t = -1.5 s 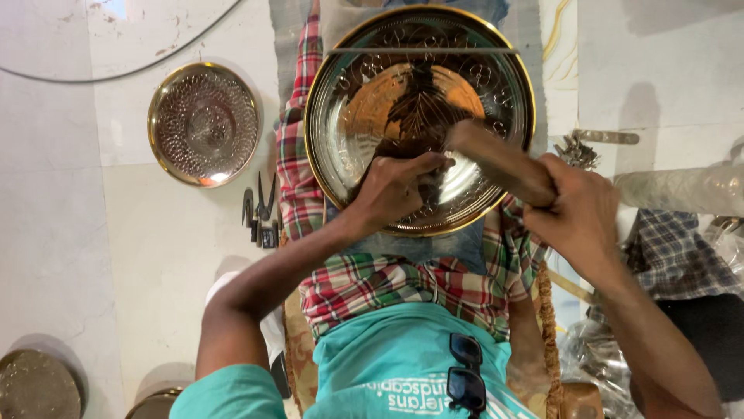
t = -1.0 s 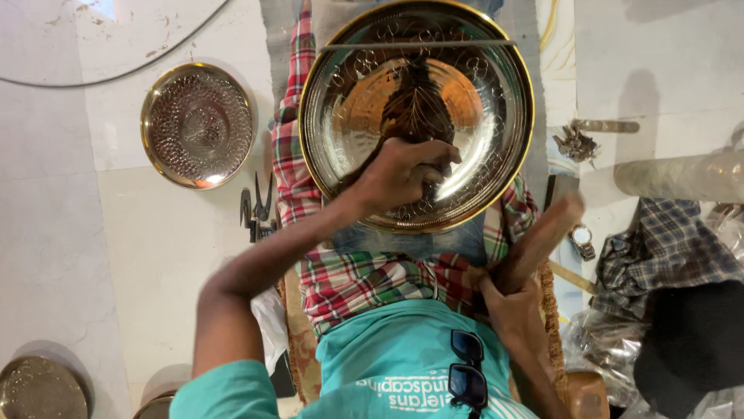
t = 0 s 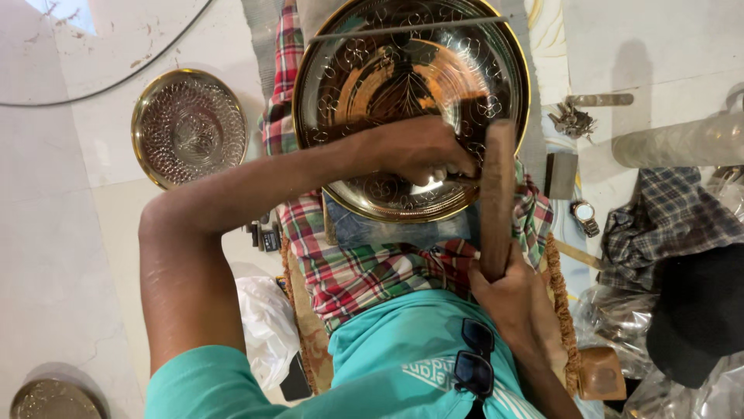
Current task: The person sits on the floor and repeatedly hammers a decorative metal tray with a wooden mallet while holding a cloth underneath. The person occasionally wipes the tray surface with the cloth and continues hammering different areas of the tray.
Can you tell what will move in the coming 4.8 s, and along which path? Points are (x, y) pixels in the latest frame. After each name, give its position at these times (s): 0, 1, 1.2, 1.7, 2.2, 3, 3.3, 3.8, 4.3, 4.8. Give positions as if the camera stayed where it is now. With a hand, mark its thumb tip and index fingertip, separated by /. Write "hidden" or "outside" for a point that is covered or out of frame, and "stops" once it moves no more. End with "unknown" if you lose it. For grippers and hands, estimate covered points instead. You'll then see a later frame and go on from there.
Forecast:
wooden mallet stick: (498, 204) (494, 218) (494, 192) (502, 106) (504, 105) (497, 143) (482, 173) (511, 208) (479, 185) (487, 129)
small metal chisel: (467, 178) (463, 171) (452, 163) (432, 151) (427, 150) (453, 161) (453, 170) (461, 187) (450, 174) (435, 157)
left hand: (446, 167)/(473, 174) (430, 170)/(468, 171) (420, 169)/(463, 160) (403, 171)/(431, 145) (407, 158)/(430, 143) (421, 172)/(462, 164) (424, 180)/(463, 177) (427, 184)/(454, 190) (414, 178)/(458, 174) (399, 178)/(432, 153)
right hand: (471, 266)/(488, 257) (478, 273)/(492, 251) (501, 264)/(507, 238) (503, 190)/(511, 161) (473, 209)/(482, 186) (483, 220)/(502, 193) (475, 241)/(498, 210) (465, 255)/(483, 238) (471, 249)/(491, 217) (492, 212)/(500, 175)

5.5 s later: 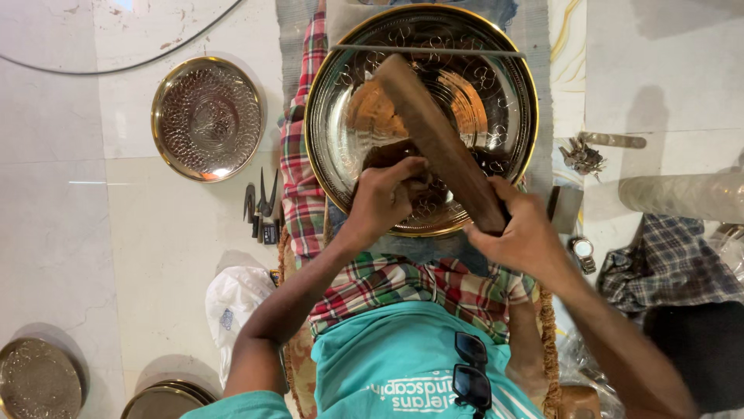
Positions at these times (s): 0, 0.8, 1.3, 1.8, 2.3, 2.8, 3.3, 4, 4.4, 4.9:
wooden mallet stick: (443, 145) (498, 143) (512, 200) (499, 227) (527, 200) (431, 162) (396, 140) (447, 145) (495, 200) (497, 235)
small metal chisel: (422, 173) (444, 178) (454, 195) (456, 212) (446, 191) (405, 181) (401, 181) (432, 182) (452, 195) (455, 216)
left hand: (404, 185)/(428, 162) (417, 189)/(452, 176) (424, 194)/(461, 197) (426, 199)/(447, 208) (407, 195)/(450, 185) (393, 198)/(412, 166) (395, 188)/(408, 170) (412, 198)/(435, 175) (408, 196)/(458, 192) (425, 209)/(455, 215)
right hand: (468, 229)/(471, 188) (481, 223)/(496, 187) (465, 264)/(484, 241) (456, 275)/(476, 265) (473, 261)/(492, 235) (488, 230)/(493, 195) (465, 204)/(465, 170) (480, 218)/(491, 193) (471, 272)/(489, 246) (459, 279)/(478, 262)

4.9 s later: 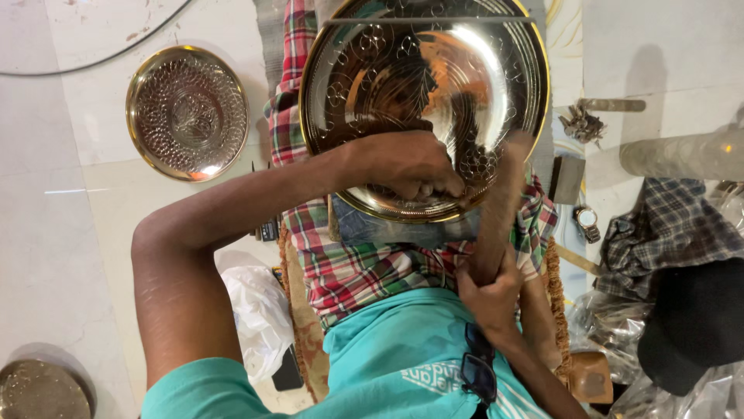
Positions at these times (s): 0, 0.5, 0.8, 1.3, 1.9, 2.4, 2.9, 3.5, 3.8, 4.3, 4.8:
wooden mallet stick: (500, 212) (473, 162) (444, 120) (398, 123) (427, 105) (458, 144) (479, 203) (455, 145) (413, 157) (402, 142) (428, 99)
small metal chisel: (458, 196) (442, 173) (418, 166) (405, 168) (424, 165) (436, 176) (445, 193) (423, 169) (395, 187) (397, 182) (409, 173)
left hand: (427, 191)/(458, 195) (417, 189)/(448, 170) (402, 193)/(418, 159) (394, 182)/(407, 156) (400, 188)/(425, 151) (405, 190)/(440, 169) (422, 198)/(451, 194) (397, 189)/(425, 158) (391, 193)/(400, 162) (395, 188)/(400, 167) (398, 201)/(407, 159)
right hand: (464, 259)/(482, 241) (487, 237)/(497, 204) (492, 204)/(494, 173) (468, 193)/(456, 156) (481, 184)/(484, 157) (485, 224)/(491, 189) (464, 259)/(479, 243) (498, 211)/(491, 149) (502, 183)/(449, 129) (478, 188)/(434, 128) (485, 170)/(465, 107)

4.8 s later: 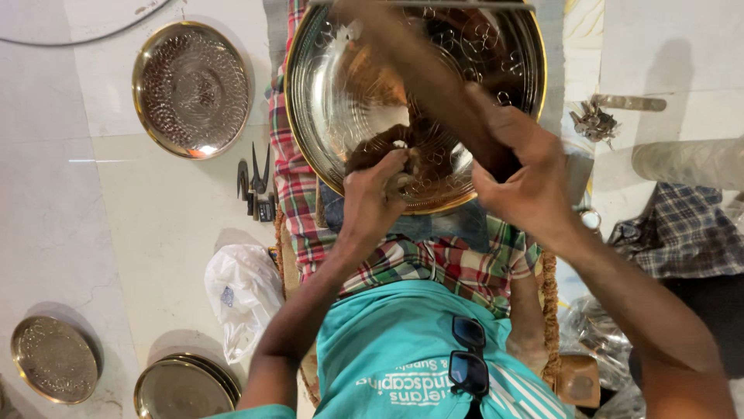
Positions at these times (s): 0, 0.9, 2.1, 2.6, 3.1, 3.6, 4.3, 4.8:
wooden mallet stick: (428, 87) (497, 223) (412, 102) (435, 148) (521, 174) (541, 181) (408, 125) (407, 149)
small metal chisel: (408, 163) (448, 193) (398, 170) (410, 177) (445, 181) (438, 176) (393, 171) (392, 186)
left hand: (396, 191)/(406, 149) (425, 195)/(454, 196) (395, 194)/(404, 161) (402, 196)/(419, 158) (424, 195)/(450, 181) (410, 185)/(439, 178) (398, 201)/(394, 165) (395, 198)/(392, 170)
right hand: (483, 165)/(464, 97) (480, 266)/(506, 234) (479, 170)/(445, 108) (504, 193)/(475, 131) (503, 247)/(523, 195) (507, 251)/(548, 204) (491, 168)/(438, 111) (490, 161)/(424, 127)

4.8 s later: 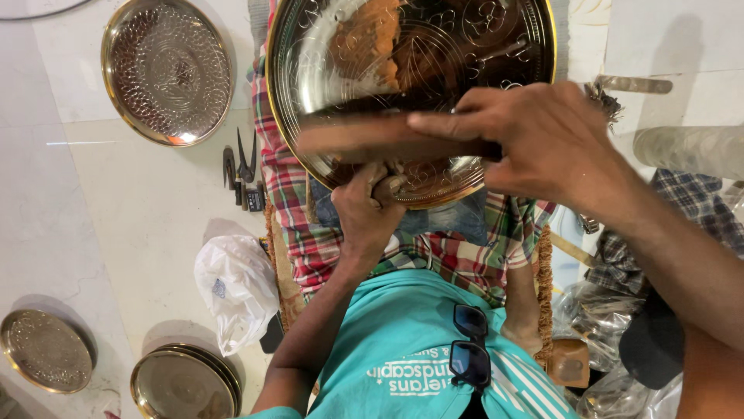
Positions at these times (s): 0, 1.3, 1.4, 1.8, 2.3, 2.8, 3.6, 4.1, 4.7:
wooden mallet stick: (401, 137) (469, 119) (472, 157) (531, 224) (536, 185) (473, 113) (516, 178) (529, 201) (527, 187)
small metal chisel: (386, 175) (436, 162) (443, 165) (437, 106) (429, 103) (415, 114) (470, 140) (481, 147) (433, 83)
left hand: (389, 187)/(385, 158) (409, 185)/(434, 164) (421, 185)/(449, 170) (433, 120)/(446, 114) (422, 124)/(433, 103) (393, 130)/(417, 105) (443, 138)/(471, 140) (458, 132)/(483, 147) (420, 88)/(443, 85)
right hand: (489, 150)/(420, 114) (501, 203)/(504, 131) (504, 226)/(527, 164) (490, 268)/(530, 233) (489, 236)/(513, 205) (492, 186)/(519, 127) (492, 231)/(523, 195) (488, 242)/(524, 214) (490, 232)/(516, 206)

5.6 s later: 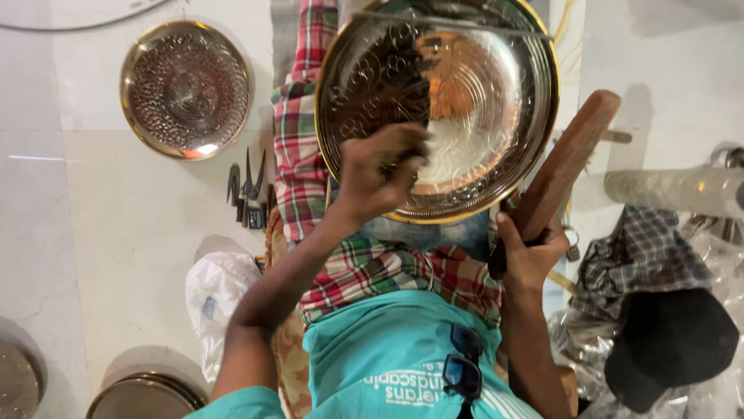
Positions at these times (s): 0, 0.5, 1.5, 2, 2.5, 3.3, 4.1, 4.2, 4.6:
wooden mallet stick: (558, 177) (506, 236) (492, 218) (506, 142) (428, 126) (492, 160) (495, 200) (512, 185) (469, 139)
small metal chisel: (418, 148) (463, 182) (462, 183) (422, 164) (402, 169) (431, 169) (446, 180) (443, 175) (420, 165)
left hand: (412, 154)/(428, 138) (439, 178)/(471, 182) (425, 173)/(465, 183) (402, 179)/(427, 152) (396, 188)/(398, 160) (404, 191)/(426, 157) (405, 180)/(452, 174) (404, 180)/(445, 169) (394, 187)/(418, 154)
right hand: (502, 216)/(519, 202) (474, 281)/(487, 266) (485, 258)/(514, 227) (518, 215)/(522, 157) (506, 173)/(462, 122) (508, 226)/(517, 168) (499, 247)/(520, 209) (505, 233)/(523, 194) (505, 200)/(501, 139)

